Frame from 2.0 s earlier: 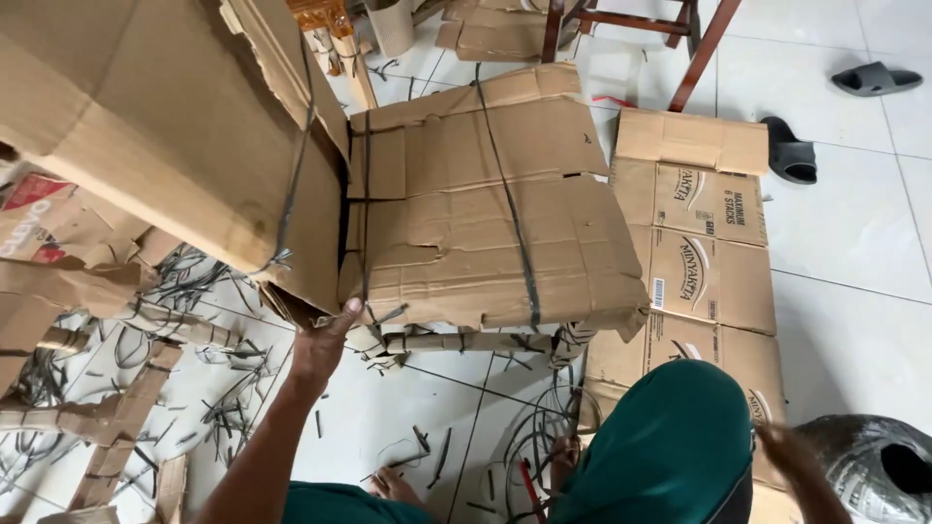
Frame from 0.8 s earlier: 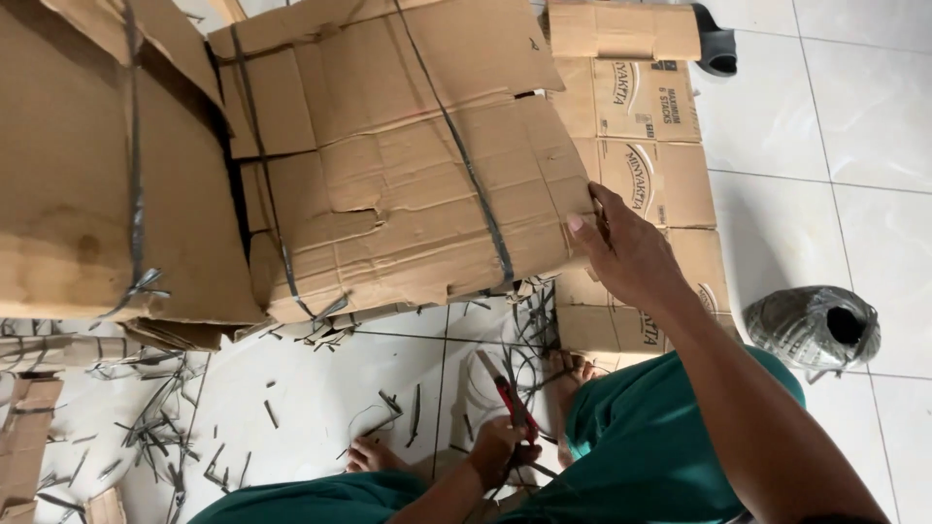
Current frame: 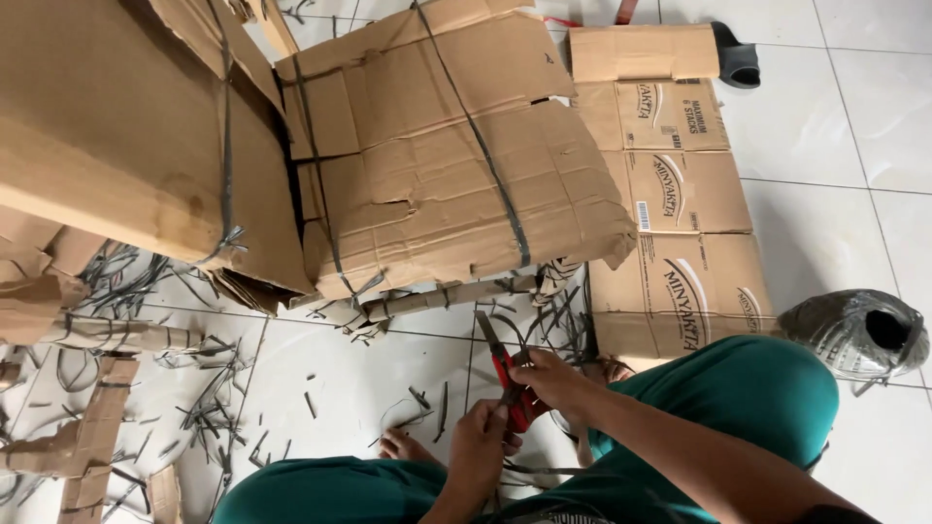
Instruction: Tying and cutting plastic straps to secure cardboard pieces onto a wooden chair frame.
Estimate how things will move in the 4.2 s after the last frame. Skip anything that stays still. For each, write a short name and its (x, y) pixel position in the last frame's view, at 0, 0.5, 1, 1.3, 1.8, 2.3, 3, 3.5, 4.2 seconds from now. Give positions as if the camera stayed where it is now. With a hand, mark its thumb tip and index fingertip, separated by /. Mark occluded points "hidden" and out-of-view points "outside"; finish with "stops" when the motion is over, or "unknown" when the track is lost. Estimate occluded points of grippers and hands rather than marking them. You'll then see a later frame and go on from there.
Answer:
red utility knife: (505, 373) (502, 359) (504, 331) (482, 358) (486, 346) (494, 353) (480, 365) (471, 348) (468, 350)
long black plastic strap: (510, 400) (478, 384) (491, 383) (495, 399) (500, 424) (496, 450) (489, 455) (483, 447) (486, 442)
left hand: (504, 408)/(516, 414) (443, 381)/(458, 386) (435, 357)/(416, 353) (461, 328)/(500, 340) (477, 349)/(508, 353) (479, 356)/(509, 369) (467, 362)/(491, 376) (458, 352)/(480, 365) (449, 352)/(480, 374)
right hand: (511, 370)/(515, 377) (496, 365)/(504, 376) (510, 351)/(501, 338) (491, 379)/(480, 364) (494, 363)/(510, 378) (489, 340)/(513, 349) (489, 363)/(486, 357) (487, 379)/(480, 367) (474, 376)/(471, 353)

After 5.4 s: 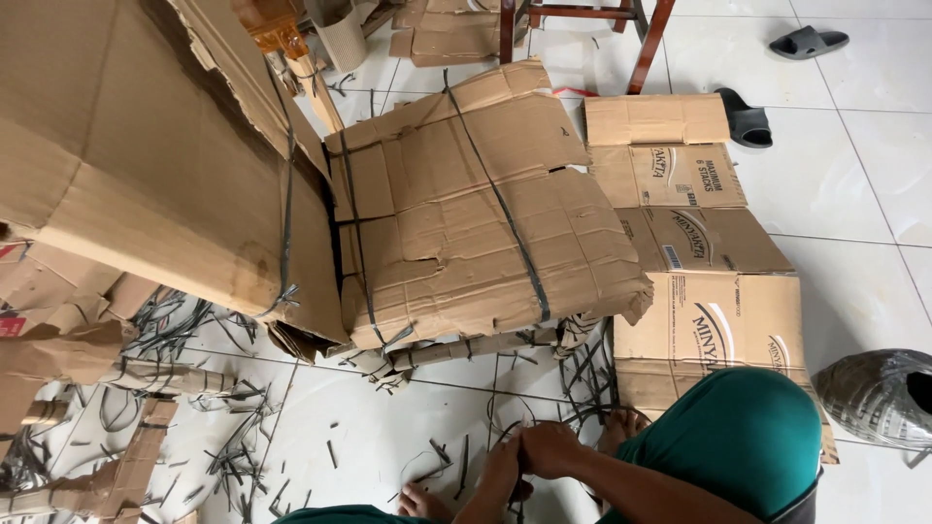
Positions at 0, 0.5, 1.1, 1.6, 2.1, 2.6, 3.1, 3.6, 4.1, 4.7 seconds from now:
cardboard-wrapped chair: (425, 215) (425, 215) (425, 215) (436, 207) (432, 212) (435, 215) (433, 213) (424, 222) (375, 244) (374, 246)
long black plastic strap: (517, 473) (527, 441) (582, 446) stops
left hand: (514, 428)/(522, 448) (520, 445)/(503, 442) (381, 351)/(338, 352) (370, 331)/(339, 318) (372, 340)/(329, 353) (402, 366)/(397, 368) (398, 328)/(427, 314) (397, 317)/(406, 306) (311, 333)/(327, 312) (363, 346)/(370, 344)
right hand: (518, 464)/(527, 457) (531, 424)/(532, 424) (635, 198)/(635, 186) (601, 228)/(599, 209) (605, 227)/(606, 214) (613, 228)/(615, 221) (605, 237)/(608, 227) (588, 269)/(582, 261) (534, 333)/(522, 319) (530, 301)/(510, 302)

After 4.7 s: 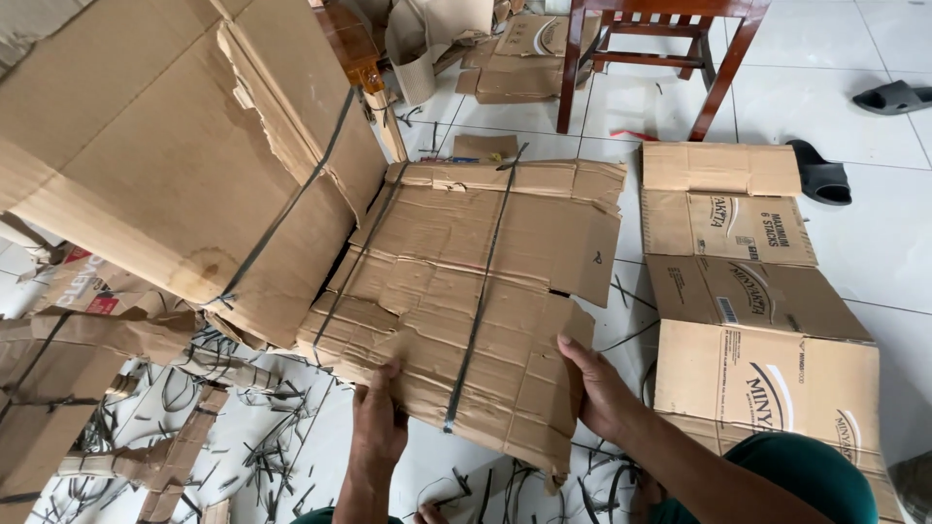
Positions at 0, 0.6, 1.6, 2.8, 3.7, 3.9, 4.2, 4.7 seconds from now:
cardboard-wrapped chair: (419, 269) (419, 279) (418, 278) (412, 272) (399, 278) (400, 291) (402, 284) (404, 284)
long black plastic strap: (589, 491) (589, 491) (589, 491) (589, 491) (589, 491) (589, 491) outside outside
left hand: (397, 362)/(404, 361) (422, 411)/(351, 381) (500, 416)/(467, 365) (278, 296)/(251, 318) (310, 396)/(310, 404) (456, 493)/(441, 492) outside outside
right hand: (561, 340)/(543, 338) (621, 276)/(664, 252) (514, 347)/(512, 342) (516, 355)/(514, 334) (527, 353)/(515, 377) (524, 347)/(505, 374) (524, 366)/(516, 401) outside/(486, 506)

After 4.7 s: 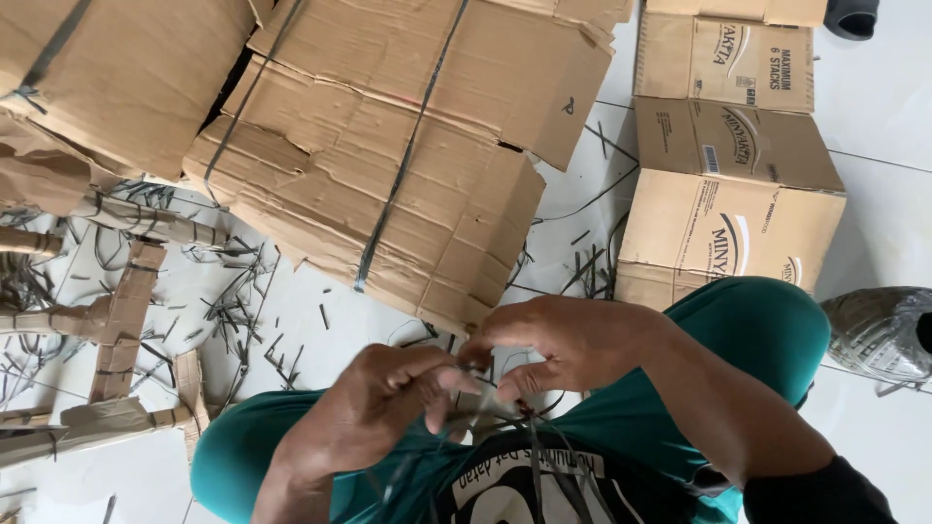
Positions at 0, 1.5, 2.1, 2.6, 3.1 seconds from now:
cardboard-wrapped chair: (347, 105) (347, 105) (347, 105) (332, 107) (322, 75)
long black plastic strap: (495, 390) hidden (422, 265) (333, 34) outside
left hand: (461, 377)/(481, 401) (443, 391)/(440, 363) (164, 348)/(245, 412) (284, 241)/(315, 233) (273, 199)/(304, 198)

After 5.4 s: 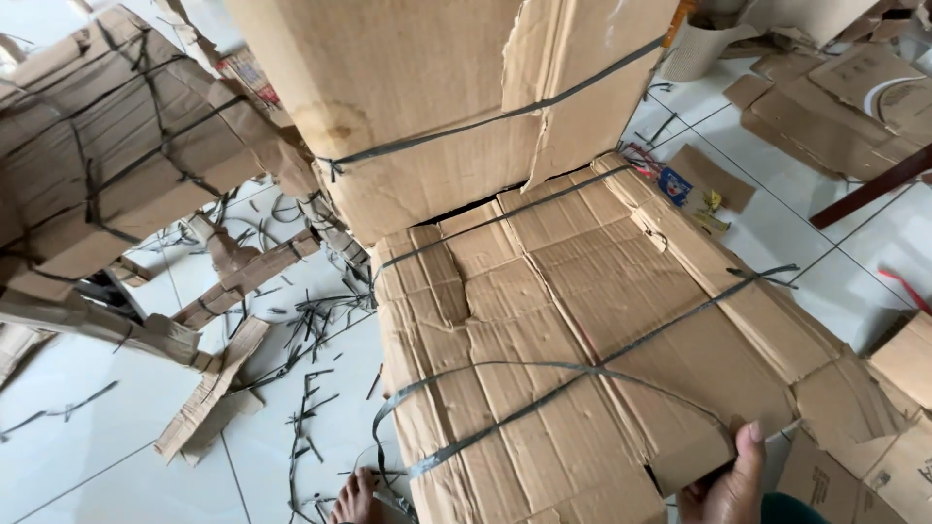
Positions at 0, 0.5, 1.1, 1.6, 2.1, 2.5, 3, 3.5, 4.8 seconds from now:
long black plastic strap: (510, 364) (517, 354) (518, 345) (512, 365) (516, 391) (516, 404) (510, 404) (514, 446) outside
left hand: (376, 481)/(360, 465) (353, 477)/(352, 475) unknown
right hand: (751, 424)/(717, 431) (735, 415)/(690, 414) (743, 420)/(680, 406) (679, 421)/(662, 475) (692, 424)/(644, 435) (682, 423)/(649, 462) (676, 427)/(649, 460) (696, 478)/outside outside

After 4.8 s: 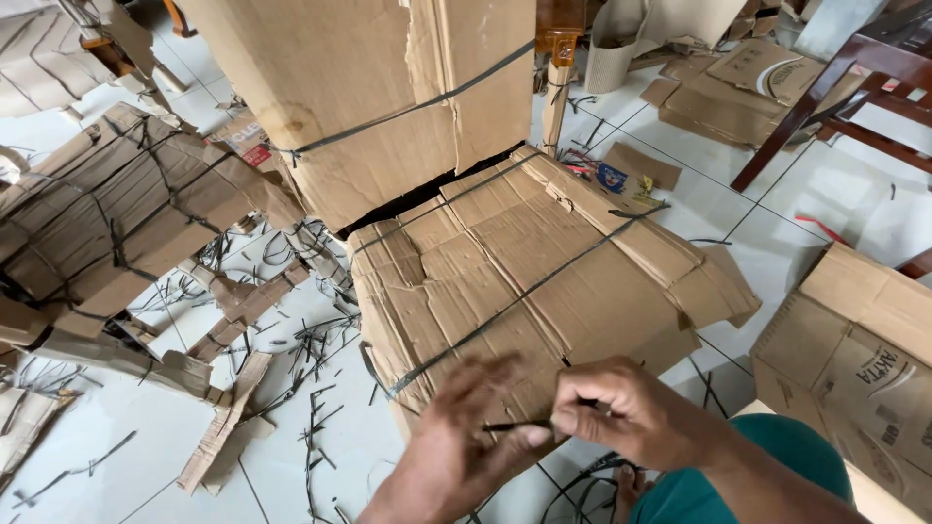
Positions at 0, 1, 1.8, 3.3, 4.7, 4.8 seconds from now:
long black plastic strap: (517, 425) (652, 283) (469, 366) (448, 295) (462, 352) (461, 342)
left hand: (531, 423)/(525, 366) (544, 492)/(508, 509) (419, 325)/(436, 316) (395, 331)/(403, 325) (434, 348)/(428, 321) (435, 350)/(422, 310)
right hand: (559, 415)/(578, 434) (641, 294)/(626, 311) (525, 391)/(510, 403) (409, 253)/(407, 261) (515, 378)/(512, 371) (508, 366)/(503, 354)

